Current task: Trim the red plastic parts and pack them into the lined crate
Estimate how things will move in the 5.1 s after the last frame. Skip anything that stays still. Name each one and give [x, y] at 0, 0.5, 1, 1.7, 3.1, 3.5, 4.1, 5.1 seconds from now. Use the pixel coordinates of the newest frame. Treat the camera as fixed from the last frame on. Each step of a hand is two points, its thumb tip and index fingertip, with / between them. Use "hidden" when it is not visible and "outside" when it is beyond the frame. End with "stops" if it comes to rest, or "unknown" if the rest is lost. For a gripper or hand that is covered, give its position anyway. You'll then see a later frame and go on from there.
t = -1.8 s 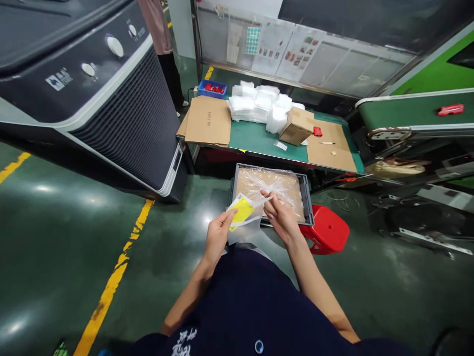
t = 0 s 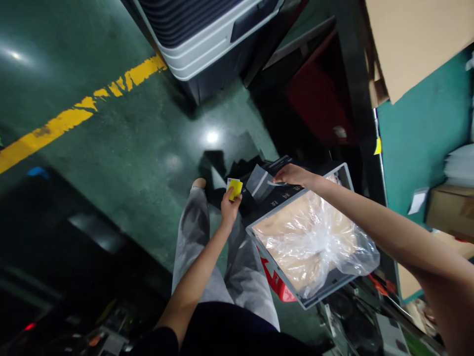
yellow label card: [235, 188] [238, 186] [241, 185] [244, 187] [250, 188] [252, 191] [251, 184] [292, 196]
white paper label: [229, 184] hidden hidden hidden hidden hidden [258, 185] [255, 197]
right hand: [272, 183]/[274, 184] [270, 178]/[273, 179] [277, 184]/[276, 184] [275, 186]/[276, 186] [293, 163]/[286, 163] [274, 195]/[261, 202] [294, 160]/[285, 158] [298, 205]/[277, 192]

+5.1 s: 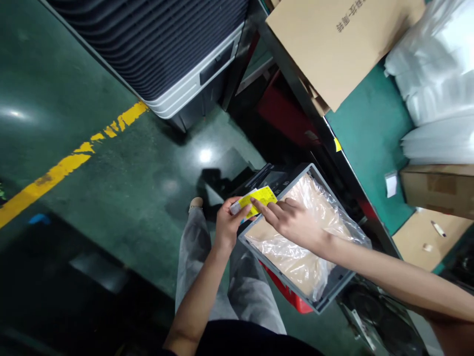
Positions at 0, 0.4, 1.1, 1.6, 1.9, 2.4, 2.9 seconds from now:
yellow label card: [258, 201] [261, 206] [274, 187] [262, 180] stops
white paper label: [237, 207] [246, 212] [236, 207] [239, 208] [243, 210] [250, 197] [252, 189]
left hand: [252, 206]/[244, 201] [260, 209]/[252, 209] [237, 205]/[232, 209] [242, 208]/[235, 208] [240, 204]/[239, 208] [250, 203]/[253, 208] [254, 203]/[254, 206]
right hand: [271, 208]/[253, 199] [273, 209]/[263, 208] [285, 181]/[284, 187] [254, 201]/[250, 192] [252, 203]/[247, 203] [251, 191]/[254, 198] [256, 196]/[256, 200]

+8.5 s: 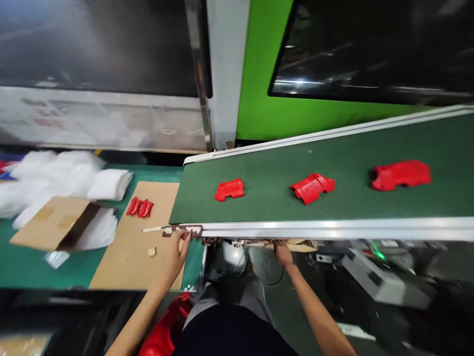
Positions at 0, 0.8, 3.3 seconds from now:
red plastic part: [230, 189] [135, 248] [62, 291]
red plastic part: [313, 188] [267, 204] [90, 283]
red plastic part: [401, 175] hidden [167, 271]
left hand: [191, 242]/[191, 240] [150, 253]/[139, 240] [165, 298]/[170, 263]

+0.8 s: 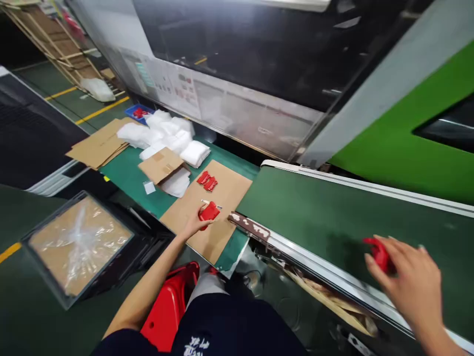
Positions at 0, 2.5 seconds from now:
red plastic part: [210, 211] [176, 218]
red plastic part: [379, 255] [189, 222]
left hand: [216, 221]/[209, 204] [236, 271]/[237, 241]
right hand: [361, 260]/[364, 234] [294, 321]/[286, 299]

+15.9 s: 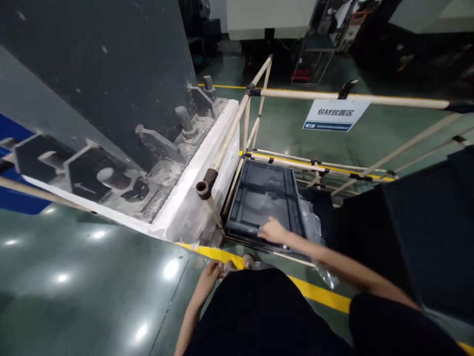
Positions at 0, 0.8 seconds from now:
left hand: [223, 264]/[222, 267] [216, 253]/[213, 257]
right hand: [260, 233]/[265, 232] [258, 246]/[262, 244]

